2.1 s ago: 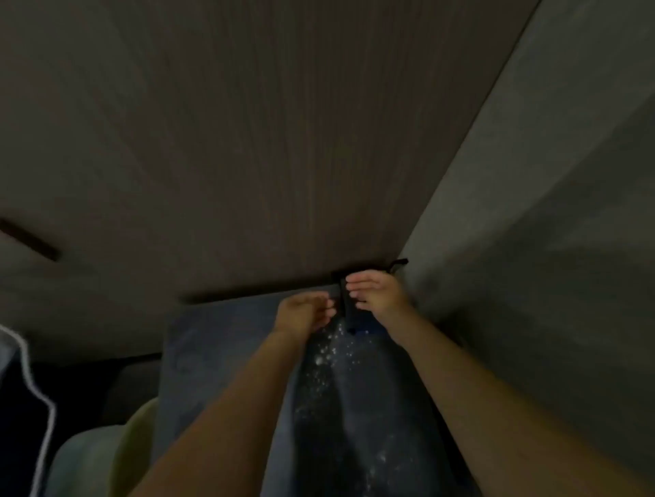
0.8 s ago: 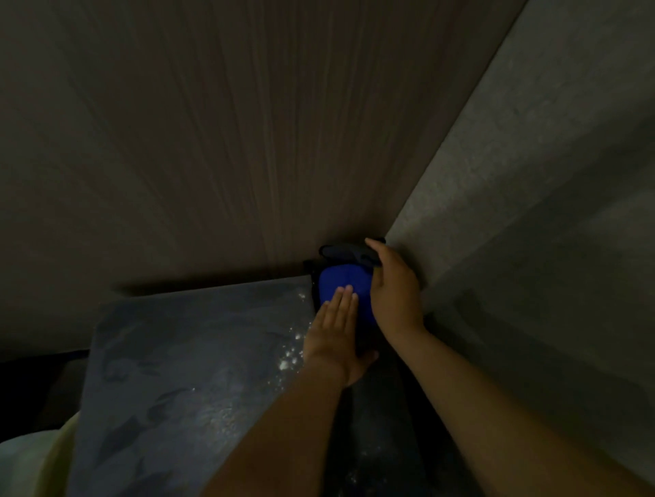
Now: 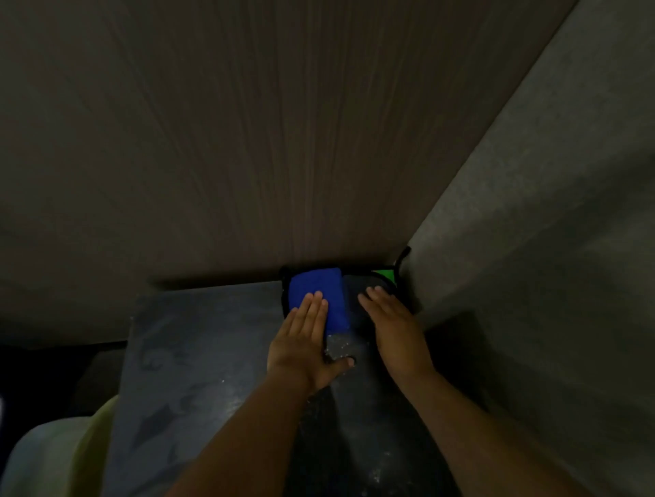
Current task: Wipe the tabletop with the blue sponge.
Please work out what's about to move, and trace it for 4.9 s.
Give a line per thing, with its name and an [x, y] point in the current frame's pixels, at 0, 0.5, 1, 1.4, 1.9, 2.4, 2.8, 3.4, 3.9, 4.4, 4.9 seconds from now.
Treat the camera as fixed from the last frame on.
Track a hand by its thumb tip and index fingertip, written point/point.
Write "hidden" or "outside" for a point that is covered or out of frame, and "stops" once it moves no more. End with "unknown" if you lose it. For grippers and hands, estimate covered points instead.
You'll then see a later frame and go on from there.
blue sponge cloth: [317, 299] [315, 301] [314, 304] [313, 303] [310, 304] [175, 310] [160, 319] [244, 327] [280, 332] [300, 353] [303, 357]
green and grey sponge cloth: [372, 295] [377, 298] [383, 303] stops
left hand: [355, 355]/[323, 293] [325, 335]/[309, 290] [185, 355]/[177, 321] [171, 359]/[167, 327] [169, 358]/[166, 325] [180, 361]/[140, 322] [183, 363]/[146, 322] [183, 359]/[170, 324] stops
right hand: [378, 317]/[364, 283] [352, 331]/[351, 289] [306, 311]/[307, 274] [301, 307]/[309, 275] [289, 305]/[305, 276] [155, 320]/[165, 284] [145, 344]/[134, 309] [229, 339]/[228, 304] [263, 341]/[269, 306] [279, 365]/[291, 329] [281, 368]/[295, 331]

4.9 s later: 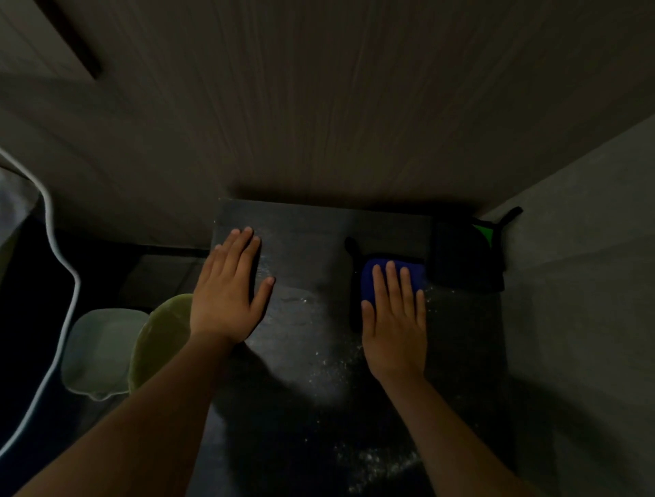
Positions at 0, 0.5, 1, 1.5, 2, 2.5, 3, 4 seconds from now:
blue sponge cloth: [390, 292] [390, 291] [408, 313] [474, 331] [483, 339] [399, 332] [347, 323] [281, 354]
left hand: [271, 274]/[253, 235] [270, 274]/[253, 235] [272, 274]/[253, 235] [273, 274]/[253, 236] [271, 275]/[253, 236] [265, 271]/[252, 235] [255, 268]/[252, 234] [253, 266]/[251, 235]
right hand: [369, 299]/[382, 265] [368, 299]/[382, 267] [390, 320]/[401, 288] [456, 335]/[470, 303] [459, 339]/[480, 314] [375, 336]/[396, 306] [319, 329]/[345, 298] [252, 378]/[269, 332]

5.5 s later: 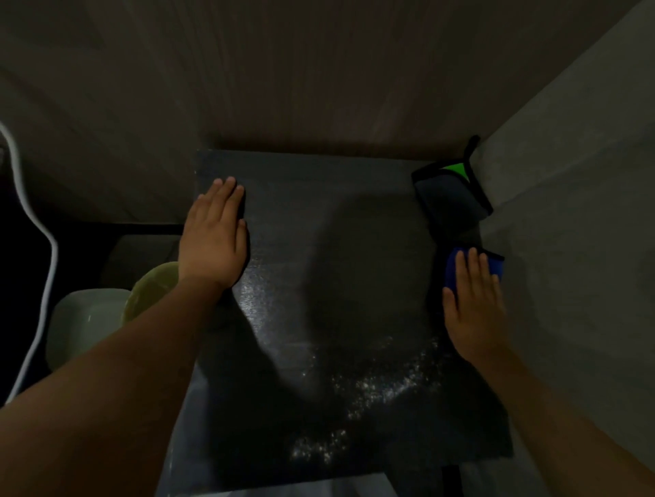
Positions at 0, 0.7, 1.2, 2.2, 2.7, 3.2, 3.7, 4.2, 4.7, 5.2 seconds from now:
blue sponge cloth: [470, 281] [476, 324] [425, 333] [274, 314] [261, 325] [266, 327] [342, 318] [435, 309] [440, 311] [479, 340]
left hand: [241, 220]/[236, 188] [242, 220]/[235, 187] [243, 220]/[236, 187] [242, 218]/[234, 184] [244, 218]/[236, 184] [244, 220]/[236, 185] [244, 220]/[235, 186] [252, 275]/[247, 240] [254, 291]/[245, 255] [255, 291]/[246, 255]
right hand: [448, 288]/[463, 253] [451, 332]/[469, 298] [398, 338]/[421, 304] [238, 325]/[263, 283] [227, 342]/[245, 295] [246, 362]/[241, 313] [324, 338]/[329, 293] [413, 321]/[422, 282] [421, 323]/[428, 283] [459, 345]/[470, 308]

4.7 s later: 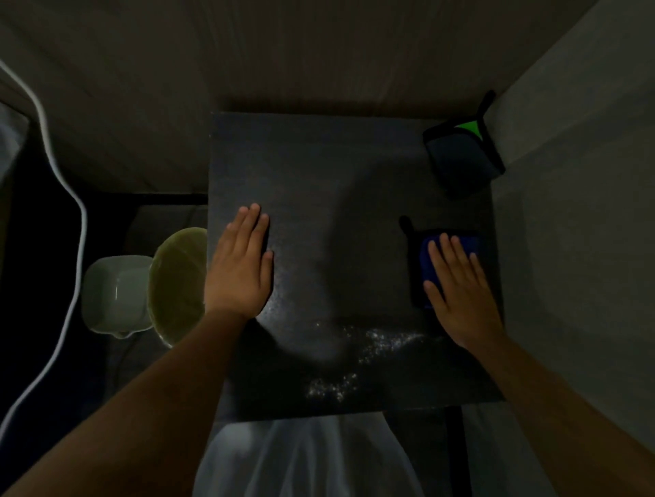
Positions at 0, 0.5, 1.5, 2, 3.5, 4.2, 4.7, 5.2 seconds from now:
blue sponge cloth: [447, 267] [485, 295] [457, 342] [421, 354] [316, 359] [436, 365] [389, 347] [290, 352]
right hand: [429, 279]/[436, 242] [465, 300]/[477, 266] [431, 348]/[451, 315] [401, 372]/[408, 332] [283, 370]/[304, 330] [410, 375]/[431, 339] [360, 353]/[388, 321] [255, 368]/[276, 324]

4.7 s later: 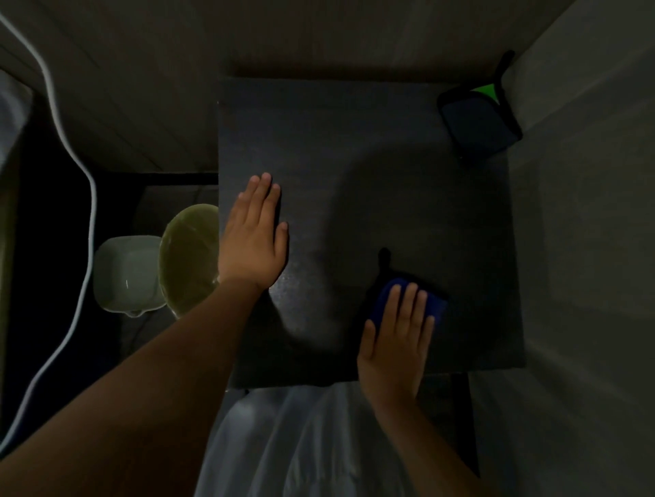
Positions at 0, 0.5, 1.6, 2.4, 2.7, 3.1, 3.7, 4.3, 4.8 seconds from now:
blue sponge cloth: [403, 316] [305, 320] [488, 264] [330, 238] [330, 256] [406, 207] [431, 207] [449, 213] [464, 218]
left hand: [283, 218]/[271, 183] [281, 220]/[272, 184] [282, 219]/[272, 184] [281, 218]/[271, 183] [281, 219]/[272, 183] [284, 219]/[272, 185] [285, 219]/[273, 183] [426, 231]/[435, 188] [440, 206]/[426, 213]
right hand: [374, 321]/[402, 290] [271, 337]/[291, 293] [462, 267]/[492, 239] [303, 252]/[318, 209] [315, 281]/[310, 239] [389, 226]/[393, 185] [402, 208]/[434, 180] [420, 232]/[432, 193] [481, 209]/[498, 196]

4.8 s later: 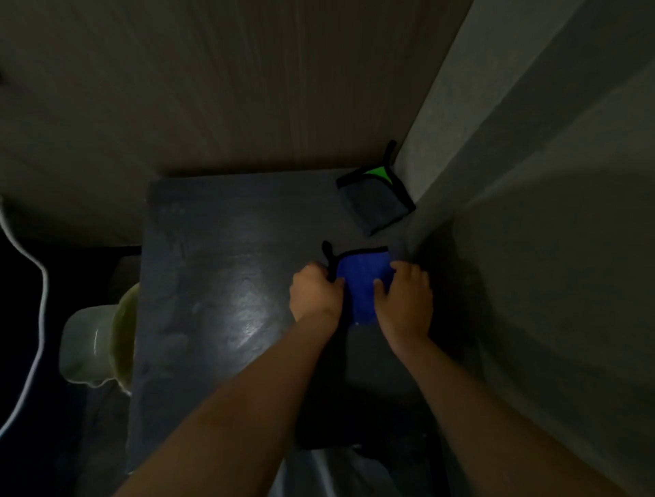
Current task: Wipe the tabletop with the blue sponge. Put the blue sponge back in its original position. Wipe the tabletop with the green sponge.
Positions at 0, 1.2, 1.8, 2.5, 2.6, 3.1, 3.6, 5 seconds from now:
blue sponge cloth: [364, 286] [368, 281] [375, 185] [376, 190] [369, 192] [367, 181] [367, 188] [368, 186]
green and grey sponge cloth: [376, 199] [376, 199] hidden hidden hidden [321, 199] [297, 199] [322, 203]
left hand: [340, 276]/[330, 283] [345, 280]/[342, 290] [358, 190]/[346, 192] [364, 189]/[354, 192] [353, 181]/[349, 188] [301, 195]/[294, 191] [271, 197]/[265, 183] [192, 237]/[182, 215]
right hand: [379, 277]/[394, 263] [393, 273]/[392, 263] [397, 182]/[400, 165] [392, 187]/[397, 177] [385, 191]/[397, 177] [392, 172]/[398, 171] [379, 195]/[400, 170] [286, 197]/[306, 171]

